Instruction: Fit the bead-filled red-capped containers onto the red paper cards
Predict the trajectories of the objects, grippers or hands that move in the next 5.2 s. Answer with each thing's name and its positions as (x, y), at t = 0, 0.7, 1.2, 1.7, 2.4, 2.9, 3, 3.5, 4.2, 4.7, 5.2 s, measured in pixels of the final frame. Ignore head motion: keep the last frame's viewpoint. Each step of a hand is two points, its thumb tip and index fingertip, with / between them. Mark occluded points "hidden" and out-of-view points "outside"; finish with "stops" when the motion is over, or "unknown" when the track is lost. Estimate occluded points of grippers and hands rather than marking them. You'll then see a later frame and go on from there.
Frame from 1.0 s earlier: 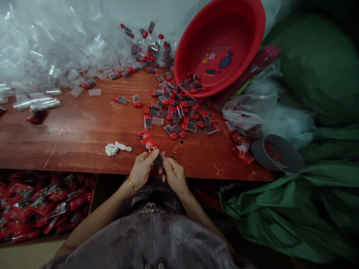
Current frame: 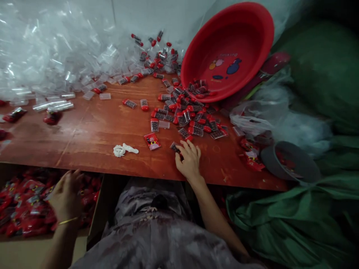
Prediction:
red printed paper card: (153, 141) (150, 138) (159, 147) (161, 147) (163, 148) (163, 150) (164, 152) (166, 151) (166, 145) (161, 143) (157, 147)
red-capped bead container: (176, 148) (181, 151) (181, 151) (181, 151) (183, 159) (182, 167) (179, 168) (177, 166) (172, 156) (169, 153) (162, 152)
right hand: (177, 153)/(175, 146) (152, 145)/(149, 140) (159, 150)/(156, 152) (161, 150)/(158, 155) (176, 161)/(188, 156) (182, 172)/(181, 175) (181, 174)/(181, 180) (176, 172)/(177, 177) (169, 162)/(168, 162) (168, 159)/(166, 161) (159, 160)/(166, 166)

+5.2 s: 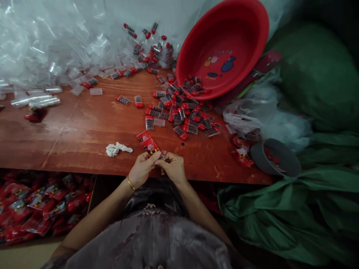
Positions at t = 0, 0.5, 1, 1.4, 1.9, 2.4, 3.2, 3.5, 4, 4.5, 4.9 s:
red printed paper card: (151, 146) (36, 183) hidden hidden hidden hidden hidden hidden hidden hidden hidden
red-capped bead container: (156, 152) (46, 182) hidden hidden hidden hidden hidden hidden hidden hidden hidden
red printed paper card: (144, 137) (144, 137) (143, 138) (143, 141) (152, 147) (155, 147) (160, 152) (161, 153) (165, 151) (171, 143) (166, 149)
red-capped bead container: (180, 132) (176, 135) (177, 147) (177, 147) (177, 147) (178, 146) (178, 167) (174, 166) (174, 163) (175, 158) (174, 157)
left hand: (161, 152)/(162, 154) (43, 180)/(56, 176) (77, 169)/(81, 164) (147, 145)/(147, 142) (157, 147)/(155, 146) (154, 142)/(152, 145) (160, 146)/(158, 150) (163, 148)/(160, 151) (171, 155)/(166, 153) (169, 151)/(168, 157) (169, 153)/(169, 154)
right hand: (153, 160)/(161, 166) (176, 141)/(175, 132) (145, 143)/(142, 138) (148, 151)/(147, 142) (159, 150)/(157, 160) (168, 152)/(170, 150) (180, 169)/(179, 166) (175, 168)/(174, 165) (174, 163)/(173, 162) (176, 160)/(175, 159) (174, 159)/(172, 158)

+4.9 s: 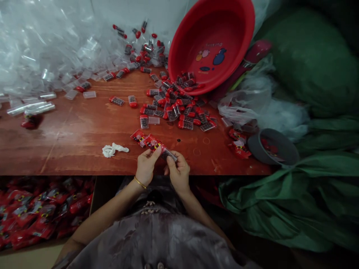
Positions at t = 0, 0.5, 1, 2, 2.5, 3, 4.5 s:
red printed paper card: (155, 145) (148, 141) (134, 153) hidden hidden hidden hidden
red-capped bead container: (168, 153) (160, 151) (139, 155) hidden hidden hidden hidden
red printed paper card: (140, 137) (140, 137) (140, 137) (135, 137) (134, 136) (144, 128) (151, 139)
red-capped bead container: (186, 125) (186, 125) (186, 125) (186, 125) (186, 125) (186, 125) (179, 138)
left hand: (163, 149)/(163, 150) (162, 146)/(164, 148) (143, 159)/(146, 160) (99, 169)/(98, 163) (140, 136)/(141, 137) (145, 131)/(139, 137) (153, 134)/(151, 138)
right hand: (168, 155)/(167, 155) (163, 158)/(161, 154) (150, 151)/(158, 141) (142, 142)/(138, 138) (143, 140)/(142, 135) (151, 130)/(149, 131) (183, 141)/(180, 133)

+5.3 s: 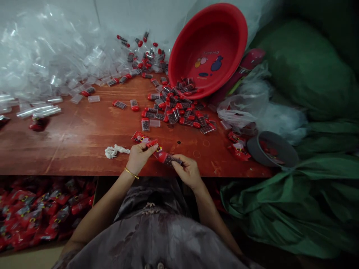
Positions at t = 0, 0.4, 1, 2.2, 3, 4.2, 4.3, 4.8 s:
red printed paper card: (154, 146) (155, 143) (154, 141) (163, 147) (167, 150) (166, 148) stops
red-capped bead container: (170, 159) (169, 156) (164, 155) (164, 150) (167, 153) (166, 151) stops
left hand: (159, 146)/(158, 144) (164, 148)/(161, 148) (167, 149)/(165, 149) (169, 155)/(169, 153) (169, 158)/(170, 152) (166, 159)/(167, 146) (167, 155)/(168, 149) (166, 154)/(163, 155)
right hand: (172, 162)/(169, 162) (171, 159)/(166, 156) (164, 158)/(162, 159) (174, 152)/(170, 150) (174, 156)/(172, 150) (160, 155)/(163, 153) (161, 154)/(163, 152) (165, 154)/(165, 151)

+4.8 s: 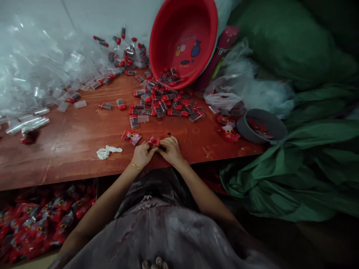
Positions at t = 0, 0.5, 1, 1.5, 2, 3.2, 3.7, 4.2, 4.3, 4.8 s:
left hand: (157, 147)/(155, 149) (157, 147)/(157, 145) (156, 148)/(155, 147) (154, 148)/(154, 147) (155, 149)/(155, 147) (157, 148)/(157, 146) (156, 147)/(158, 146) (155, 148)/(155, 137) (154, 145)/(156, 138) (154, 147)/(157, 142)
right hand: (156, 147)/(156, 145) (158, 144)/(157, 142) (162, 143)/(159, 144) (161, 143)/(159, 144) (163, 144)/(160, 143) (162, 143)/(161, 147) (159, 144)/(157, 140) (155, 145)/(156, 144) stops

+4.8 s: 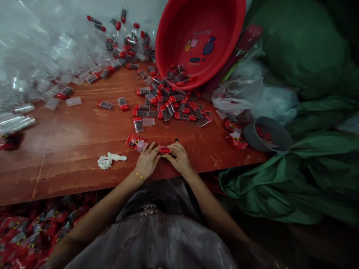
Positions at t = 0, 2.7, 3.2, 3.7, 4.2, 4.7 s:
red-capped bead container: (185, 117) (185, 117) (186, 129) (189, 133) (184, 138) (182, 148)
left hand: (160, 155)/(163, 149) (121, 179)/(123, 171) (172, 159)/(174, 154) (181, 147)/(181, 136) (182, 145)/(181, 141) (175, 151)/(179, 142)
right hand: (163, 154)/(162, 152) (189, 133)/(195, 129) (192, 126)/(195, 127) (193, 123)/(193, 123) (189, 137)/(186, 136) (188, 138)/(176, 140)

